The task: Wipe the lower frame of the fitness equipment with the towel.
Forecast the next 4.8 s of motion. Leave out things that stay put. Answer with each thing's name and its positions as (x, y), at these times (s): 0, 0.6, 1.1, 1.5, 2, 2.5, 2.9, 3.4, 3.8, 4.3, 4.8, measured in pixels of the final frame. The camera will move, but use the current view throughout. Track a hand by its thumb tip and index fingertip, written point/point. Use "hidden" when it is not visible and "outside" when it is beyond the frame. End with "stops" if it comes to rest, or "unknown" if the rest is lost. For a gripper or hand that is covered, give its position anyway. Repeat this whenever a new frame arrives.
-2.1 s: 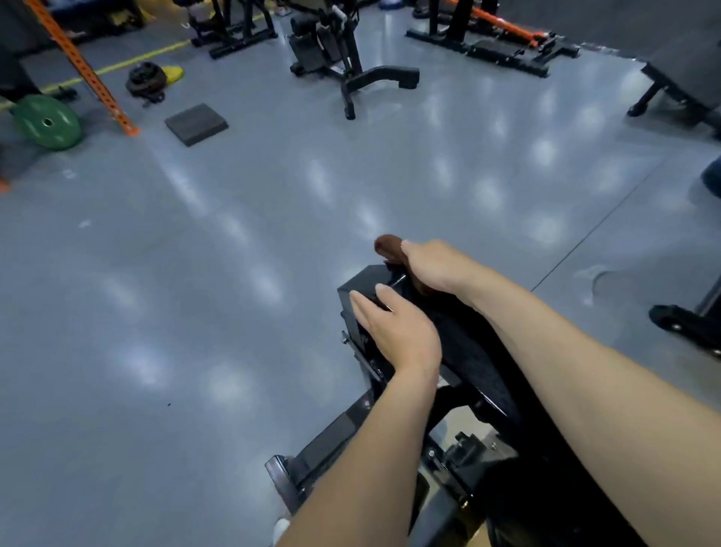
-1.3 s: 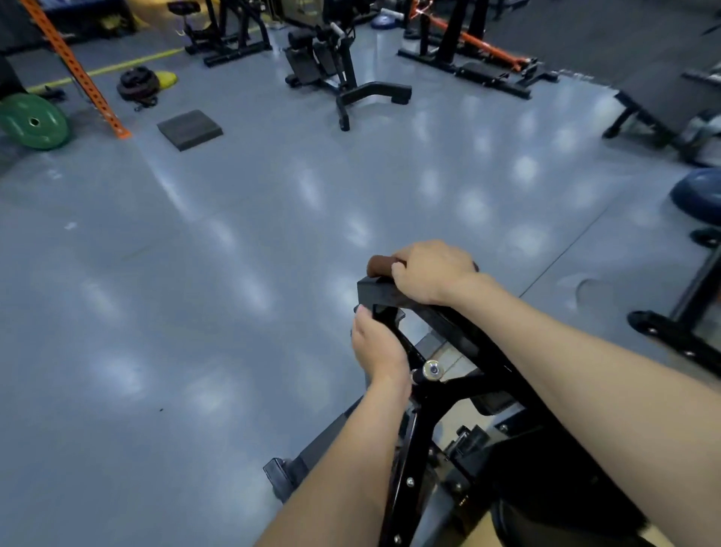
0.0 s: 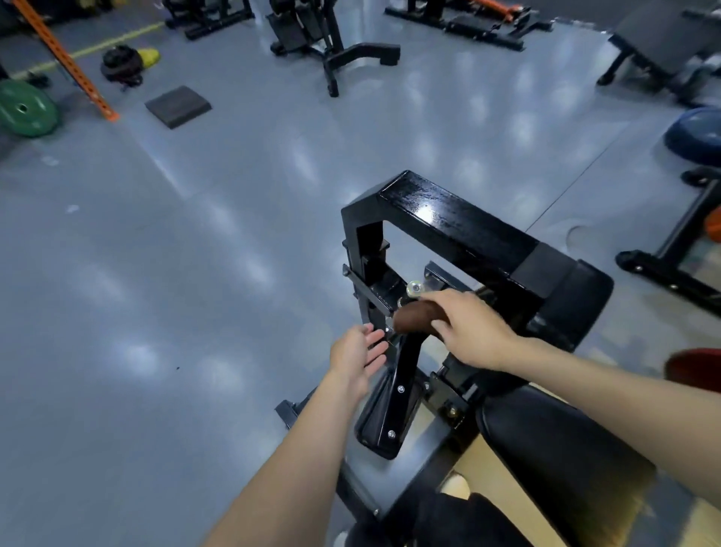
brown towel: (418, 317) (414, 373) (413, 362) (405, 366) (393, 391) (397, 409) (402, 368) (393, 382) (365, 334) (455, 269) hidden
left hand: (367, 331)/(375, 329) (363, 411)/(363, 407) (371, 419)/(379, 417) (378, 425)/(383, 424) (374, 425)/(384, 422) (374, 440)/(376, 437) (370, 439)/(373, 438) (364, 403)/(372, 401) (344, 328)/(356, 327) (442, 241)/(473, 218) unknown
right hand: (436, 319)/(421, 293) (423, 375)/(413, 355) (420, 361)/(414, 343) (417, 373)/(406, 359) (406, 397)/(392, 385) (408, 415)/(394, 402) (410, 369)/(403, 354) (391, 376)/(383, 360) (359, 319)/(346, 301) (449, 227)/(446, 187) unknown

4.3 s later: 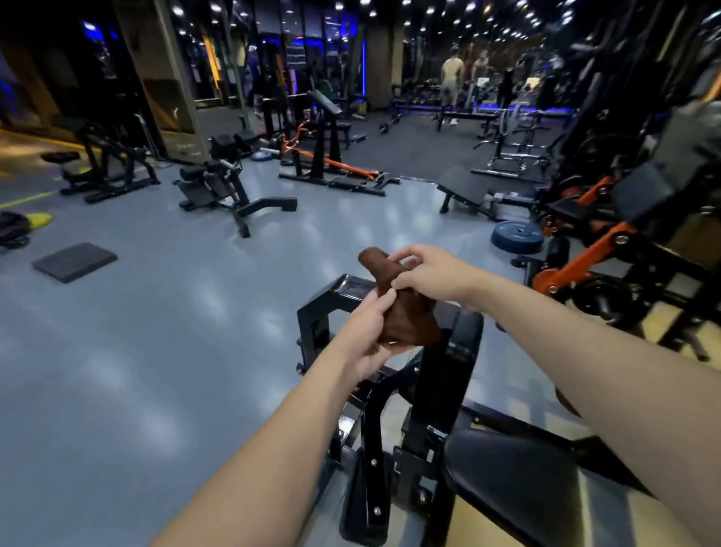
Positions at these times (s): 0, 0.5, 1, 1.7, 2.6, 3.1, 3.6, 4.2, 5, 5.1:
brown towel: (403, 305) (650, 280) outside hidden hidden hidden hidden hidden hidden hidden
left hand: (394, 290)/(405, 278) (642, 264)/(652, 244) outside unknown
right hand: (395, 283)/(388, 266) (669, 213)/(632, 242) outside unknown

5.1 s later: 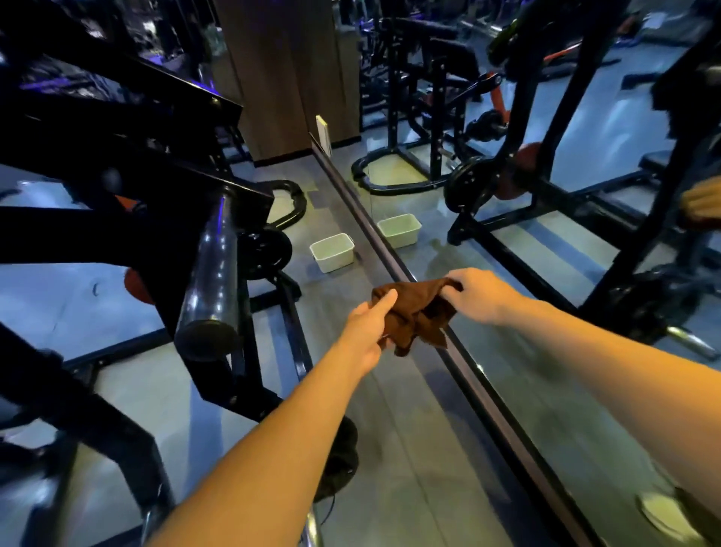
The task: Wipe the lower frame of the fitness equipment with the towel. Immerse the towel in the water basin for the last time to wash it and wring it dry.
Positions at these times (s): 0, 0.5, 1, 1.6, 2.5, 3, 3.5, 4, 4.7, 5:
brown towel: (416, 311) (394, 263) (367, 226) (348, 176) (314, 158) (313, 164) (307, 164) (317, 157) stops
left hand: (395, 296)/(397, 300) (374, 243)/(377, 253) (349, 211)/(350, 227) (333, 157)/(337, 164) (307, 146)/(310, 152) (307, 154)/(309, 158) (303, 156)/(303, 156) stops
right hand: (442, 288)/(449, 300) (412, 235)/(426, 247) (381, 200)/(389, 207) (357, 166)/(355, 167) (319, 146)/(320, 150) (317, 155)/(319, 159) (315, 157)/(316, 161) (331, 151)/(330, 153) stops

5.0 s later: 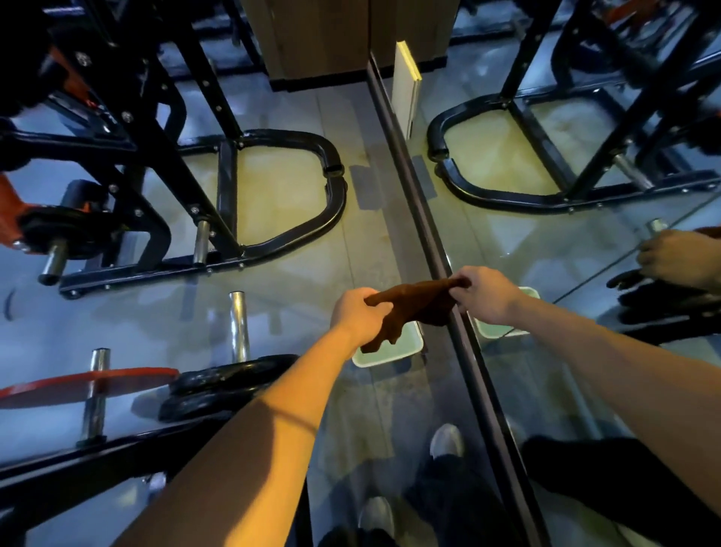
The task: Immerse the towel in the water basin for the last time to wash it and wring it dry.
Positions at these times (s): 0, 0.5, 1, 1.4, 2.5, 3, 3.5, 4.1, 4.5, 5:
brown towel: (411, 307) (402, 296) (392, 304) (387, 303) (383, 332) (381, 341) (381, 344) (380, 334) (379, 339) (386, 347)
left hand: (388, 301)/(389, 302) (382, 290)/(382, 291) (377, 301)/(377, 300) (374, 304)/(373, 306) (368, 335)/(365, 332) (370, 345)/(367, 340) (370, 349)/(371, 344) (370, 336)/(371, 334) (373, 346)/(369, 334) (375, 357)/(373, 350)
right hand: (453, 286)/(448, 288) (427, 280)/(424, 281) (410, 292)/(409, 293) (403, 292)/(403, 293) (398, 323)/(394, 324) (396, 336)/(395, 339) (389, 345)/(389, 344) (392, 324)/(386, 322) (389, 347)/(384, 331) (395, 348)/(392, 342)

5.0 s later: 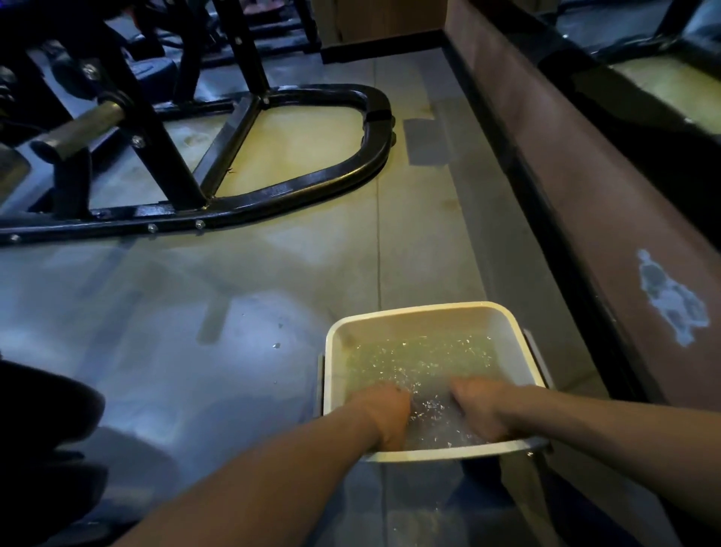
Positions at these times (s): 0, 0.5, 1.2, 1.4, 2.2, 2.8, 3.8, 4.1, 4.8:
brown towel: (433, 413) (423, 385) (423, 384) (428, 386) (422, 380) (406, 368) (430, 392) (435, 410) (399, 372)
left hand: (399, 436)/(398, 417) (415, 404)/(411, 388) (392, 407)/(385, 373) (429, 416)/(416, 379) (424, 408)/(408, 377) (408, 395)/(399, 378) (400, 412)/(396, 397) (400, 438)/(424, 365) (400, 394)/(393, 382)
right hand: (458, 421)/(451, 405) (442, 413)/(423, 373) (449, 396)/(446, 367) (457, 400)/(441, 372) (432, 391)/(442, 386) (417, 381)/(401, 347) (454, 409)/(436, 385) (425, 401)/(434, 425) (412, 396)/(400, 334)

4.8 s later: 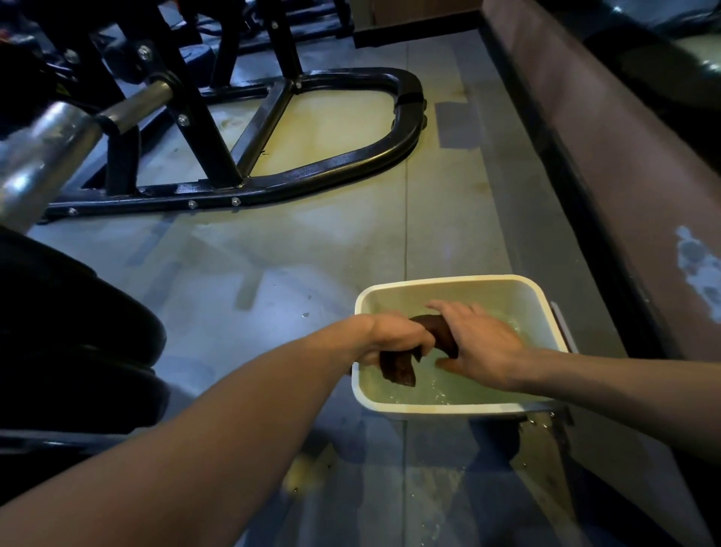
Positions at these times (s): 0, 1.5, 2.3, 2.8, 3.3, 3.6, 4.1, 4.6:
brown towel: (424, 338) (439, 332) (460, 368) (446, 357) (448, 345) (425, 338) (428, 331) (434, 338)
left hand: (424, 358)/(417, 348) (439, 353)/(419, 352) (427, 393)/(451, 334) (447, 372)/(444, 360) (431, 362)/(417, 350) (424, 333)/(417, 340) (428, 362)/(407, 338) (429, 354)/(418, 328)
right hand: (436, 362)/(426, 303) (442, 343)/(456, 344) (480, 377)/(479, 373) (459, 383)/(448, 354) (461, 342)/(450, 340) (439, 365)/(420, 305) (433, 347)/(424, 320) (445, 363)/(443, 352)

